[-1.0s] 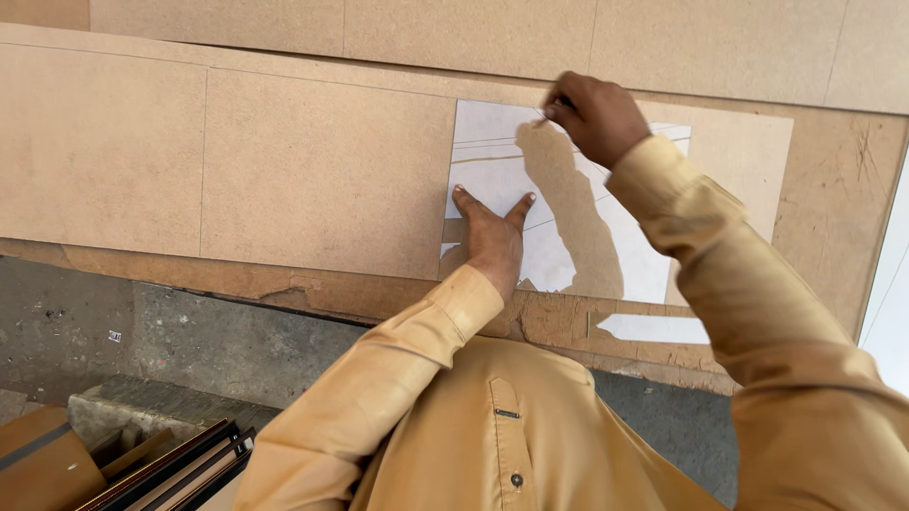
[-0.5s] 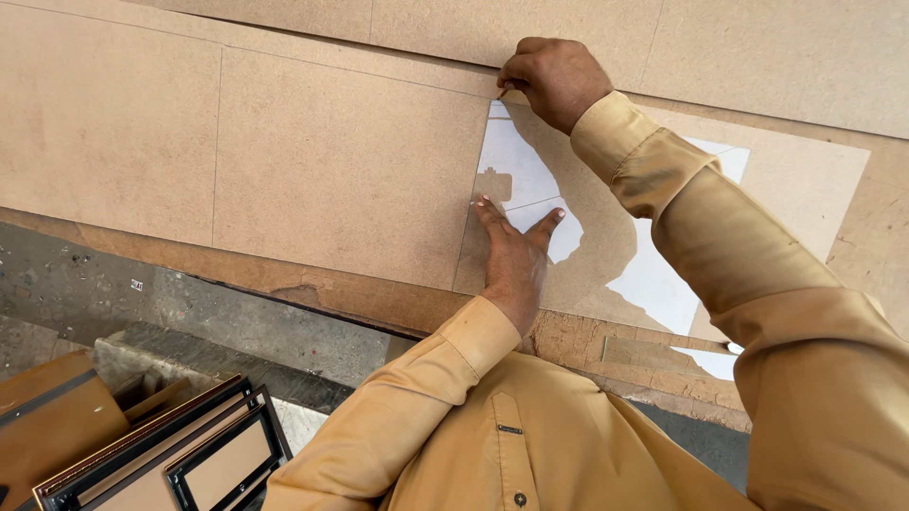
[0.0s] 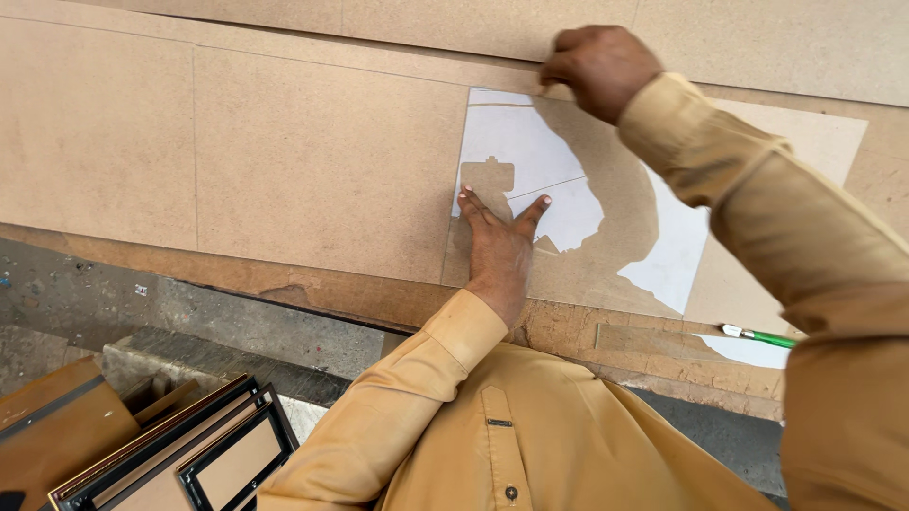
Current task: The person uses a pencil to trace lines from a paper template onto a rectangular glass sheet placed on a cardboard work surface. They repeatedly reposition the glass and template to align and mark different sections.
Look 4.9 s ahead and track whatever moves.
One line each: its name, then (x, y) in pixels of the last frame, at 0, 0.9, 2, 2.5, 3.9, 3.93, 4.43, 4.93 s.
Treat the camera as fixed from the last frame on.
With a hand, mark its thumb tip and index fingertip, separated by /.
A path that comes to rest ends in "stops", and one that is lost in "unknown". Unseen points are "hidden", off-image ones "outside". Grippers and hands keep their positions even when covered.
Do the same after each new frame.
short red pencil: (545, 88) (763, 137) (727, 318) (668, 272) (498, 99) (498, 96) outside (619, 129)
long narrow fiberboard panel: (369, 168) (369, 168) (369, 168) (369, 168) (371, 164) (372, 162) (373, 122) outside
left hand: (514, 264)/(541, 191) (502, 264)/(547, 197) (511, 258)/(517, 201) (502, 248)/(458, 208) (71, 477)/(76, 464) (75, 485)/(79, 472) outside (115, 458)/(131, 450)
right hand: (549, 73)/(543, 75) (771, 129)/(774, 128) (737, 328)/(738, 328) (662, 277)/(677, 291) (487, 88)/(500, 55) (487, 88)/(499, 54) outside outside

